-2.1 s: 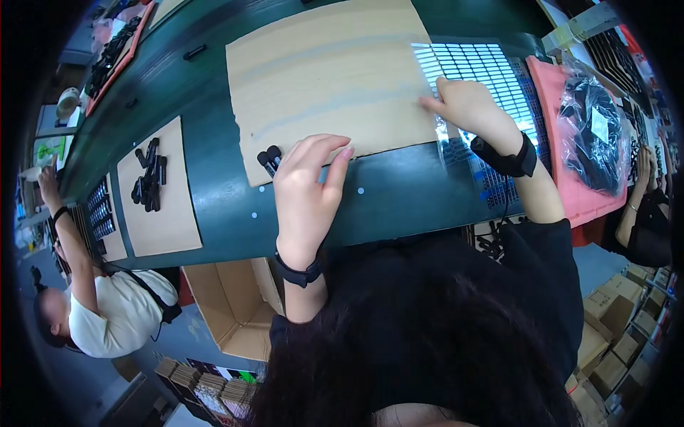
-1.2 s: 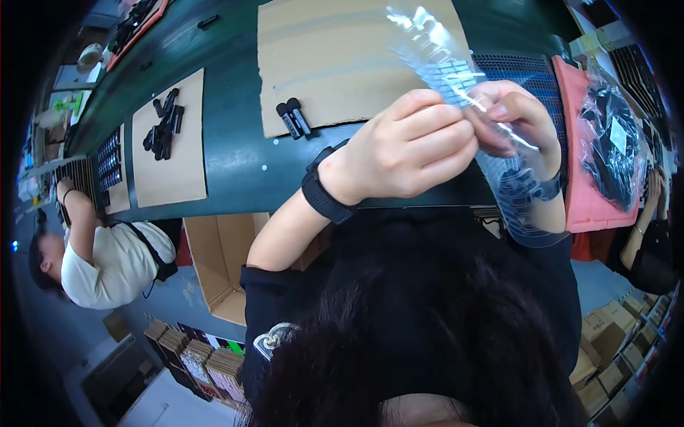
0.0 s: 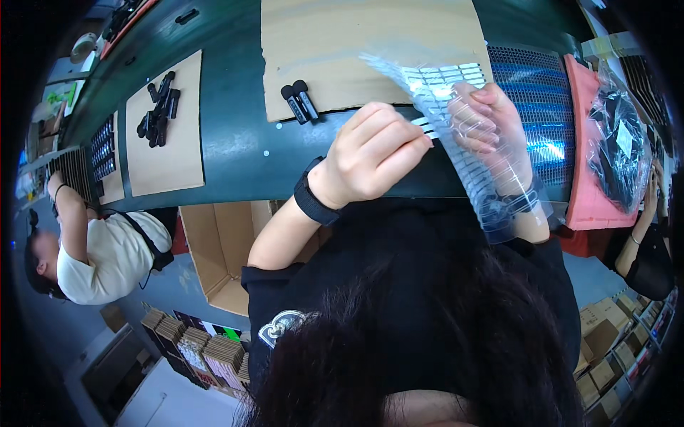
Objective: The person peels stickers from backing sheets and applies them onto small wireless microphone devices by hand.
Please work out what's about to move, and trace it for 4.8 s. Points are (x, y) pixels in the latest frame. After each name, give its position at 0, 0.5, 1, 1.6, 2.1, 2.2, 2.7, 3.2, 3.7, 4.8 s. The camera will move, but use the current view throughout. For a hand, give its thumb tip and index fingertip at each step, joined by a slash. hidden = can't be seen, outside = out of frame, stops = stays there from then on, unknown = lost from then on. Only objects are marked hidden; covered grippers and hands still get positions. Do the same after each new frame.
clear sticker backing sheet: (460, 139) (437, 121) (424, 126) stops
black wireless microphone: (306, 99) (306, 99) (311, 111) (318, 49) (373, 24) (379, 31) (429, 49) (459, 61) (463, 63) (434, 64)
thin black sticker: (421, 121) (250, 117) (242, 126) (262, 87) (316, 55) (356, 76) (442, 57) (462, 67) (467, 67) hidden
thin black sticker: (426, 128) (279, 134) (268, 137) (274, 99) (334, 89) (349, 100) (407, 99) (424, 96) (436, 95) (428, 100)
thin black sticker: (432, 136) (282, 139) (274, 143) (285, 101) (325, 102) (331, 102) (375, 105) (394, 103) (416, 100) hidden
left hand: (413, 144)/(424, 138) (248, 139)/(244, 129) (244, 152)/(241, 137) (256, 110)/(262, 97) (313, 89)/(292, 61) (323, 88)/(309, 66) (404, 53)/(397, 57) (417, 48)/(407, 48) (434, 55)/(409, 33) (426, 70)/(422, 70)
right hand: (472, 91)/(490, 113) (388, 98)/(393, 91) (319, 104)/(299, 100) (330, 57)/(313, 51) (403, 40)/(391, 2) (415, 52)/(404, 13) (450, 77)/(444, 35) (463, 84)/(464, 42) (464, 81)/(467, 41) (461, 72)/(449, 47)

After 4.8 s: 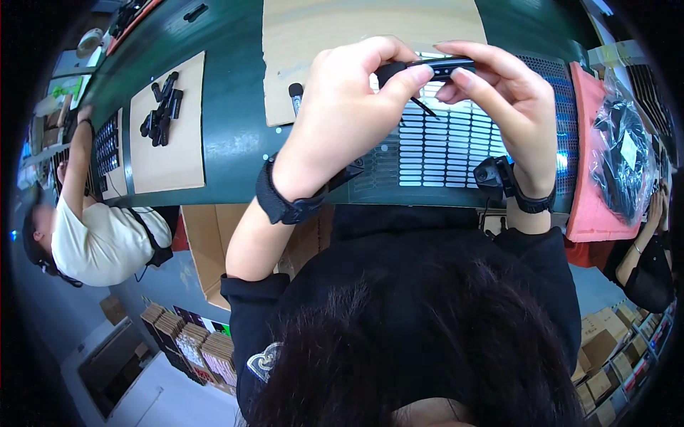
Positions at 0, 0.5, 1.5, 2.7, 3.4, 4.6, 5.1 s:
black wireless microphone: (425, 70) (412, 57) hidden (222, 3) stops
black wireless microphone: (297, 98) (297, 98) hidden (319, 14) (407, 32) (404, 27) (399, 32)
thin black sticker: (424, 108) (405, 83) (315, 73) (272, 113) (416, 35) (426, 30) (408, 28)
thin black sticker: hidden (389, 94) (313, 87) (273, 127) (358, 85) hidden (371, 71)
left hand: (423, 76)/(419, 76) (392, 59)/(394, 53) (309, 78)/(284, 44) (260, 119)/(206, 95) (327, 28)/outside (404, 13)/(368, 7) (377, 33)/(381, 31)
right hand: (459, 79)/(446, 52) (428, 54)/(415, 37) outside (307, 36)/(295, 19) (403, 49)/(394, 5) (410, 43)/(402, 8) (399, 46)/(385, 15)

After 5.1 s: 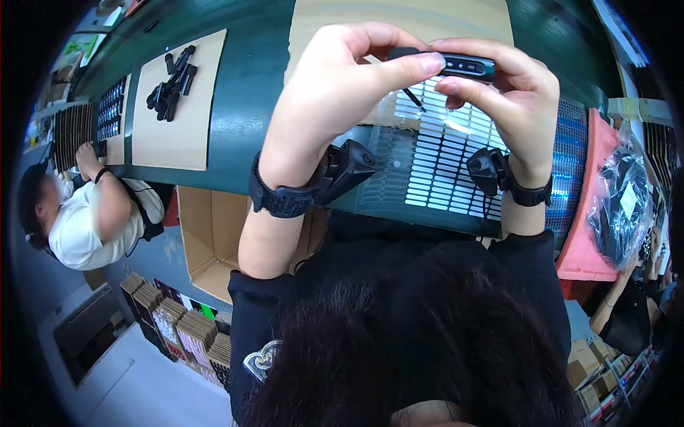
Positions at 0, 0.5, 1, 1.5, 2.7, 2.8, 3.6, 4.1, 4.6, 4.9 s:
clear sticker backing sheet: (440, 155) (440, 155) (440, 155) (440, 155) (535, 165) (535, 156) (532, 160) (525, 157) (507, 118) (507, 118)
large cardboard sheet: (401, 51) (401, 51) (401, 51) (401, 50) (86, 235) (105, 309) (247, 231) (277, 234) (277, 234) hidden
black wireless microphone: (447, 64) (421, 48) (381, 11) outside outside stops
left hand: (430, 64)/(430, 58) (412, 50)/(403, 43) (350, 41)/(341, 33) (275, 87)/(271, 92) (146, 368)/(150, 353) (173, 402)/(171, 390) (243, 277)/(237, 280) (251, 243)/(245, 241) (274, 223)/(268, 214) (296, 202)/(294, 189)
right hand: (446, 81)/(439, 44) (441, 52)/(424, 31) (408, 13)/(385, 7) outside (613, 106)/(606, 102) (609, 97)/(604, 94) (621, 108)/(610, 101) (607, 94)/(595, 84) (558, 53)/(560, 31) (574, 81)/(567, 64)

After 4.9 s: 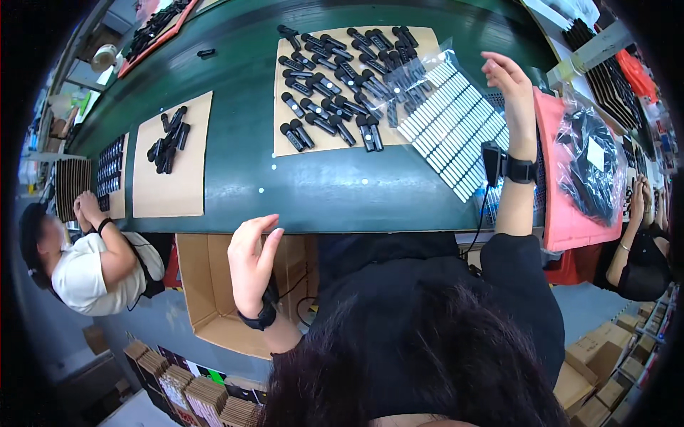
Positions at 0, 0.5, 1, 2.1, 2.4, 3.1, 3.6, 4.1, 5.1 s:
black wireless microphone: (375, 132) (375, 132) (374, 141) (378, 97) (384, 97) (393, 100) (388, 99) (378, 79) (401, 47)
thin black sticker: hidden hidden hidden (382, 97) (392, 100) (402, 103) (400, 99) hidden hidden
left hand: (274, 230)/(271, 218) (311, 206)/(310, 192) (329, 193)/(325, 183) (363, 106)/(348, 49) (375, 105)/(356, 50) (382, 110)/(352, 59) (380, 98)/(385, 100) (378, 86)/(375, 79) (385, 50)/(382, 46)
right hand: (492, 63)/(485, 53) (412, 122)/(409, 119) (377, 145)/(363, 138) (390, 118)/(387, 85) (391, 117)/(389, 85) (392, 114)/(393, 83) (402, 111)/(398, 86) (399, 85)/(388, 72) (429, 67)/(416, 52)

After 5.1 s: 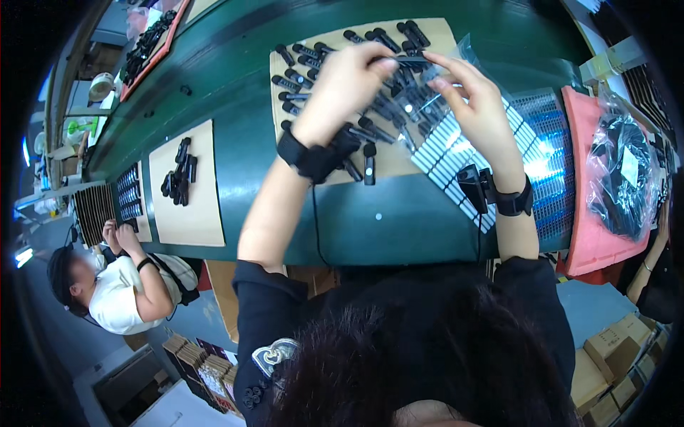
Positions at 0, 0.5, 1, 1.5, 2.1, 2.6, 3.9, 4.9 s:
clear sticker backing sheet: (465, 139) (477, 134) (529, 167) (511, 246) (492, 219) (507, 207) (482, 179) (486, 176)
black wireless microphone: (406, 61) (258, 75) (168, 109) stops
black wireless microphone: hidden hidden (437, 148) (437, 148) (437, 148) (437, 148) (437, 148) (442, 180)
thin black sticker: hidden hidden hidden hidden hidden hidden (374, 119) (437, 210)
left hand: (388, 62)/(384, 54) (296, 20)/(289, 14) (391, 65)/(421, 53) (510, 225)/(562, 232) (474, 157)/(479, 148) (487, 149)/(489, 142) (348, 118)/(324, 53) (404, 211)/(339, 99)
right hand: (444, 83)/(426, 65) (430, 105)/(413, 99) (600, 171)/(595, 192) (640, 188)/(630, 216) (530, 113)/(544, 135) (537, 105)/(543, 117) (425, 158)/(436, 142) (459, 191)/(464, 163)

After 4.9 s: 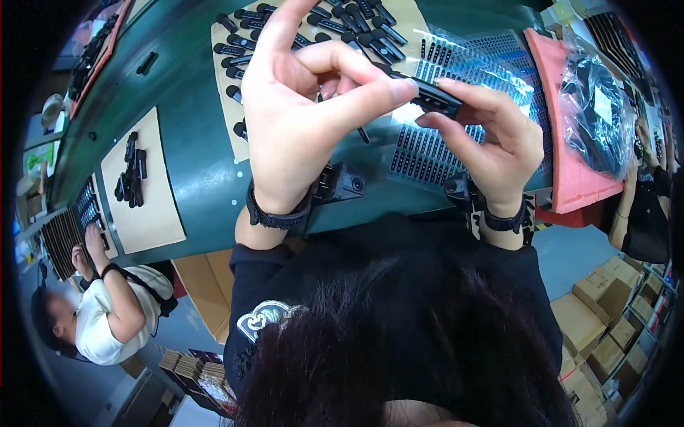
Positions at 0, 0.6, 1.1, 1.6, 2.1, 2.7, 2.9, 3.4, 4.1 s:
black wireless microphone: (422, 93) (461, 178) (480, 206) (470, 182) (438, 137) (399, 93) (399, 15) outside outside
thin black sticker: (432, 98) (477, 202) (500, 249) (486, 186) hidden hidden hidden hidden hidden
thin black sticker: hidden hidden hidden (498, 93) (450, 46) outside outside (177, 1) outside
thin black sticker: (362, 135) (400, 238) (436, 279) (410, 222) hidden hidden hidden (188, 43) hidden
left hand: (384, 121)/outside (446, 174)/outside (465, 213)/(494, 60) (472, 190)/(472, 101) (437, 139)/(431, 55) (389, 98)/(393, 47) (324, 43)/(324, 5) (157, 40)/(151, 25) (240, 27)/outside
right hand: (440, 113)/(443, 78) (472, 193)/(492, 161) (478, 205)/(503, 176) (482, 200)/(493, 163) (464, 143)/(462, 119) (441, 90)/(425, 75) (421, 3)/(411, 3) outside outside

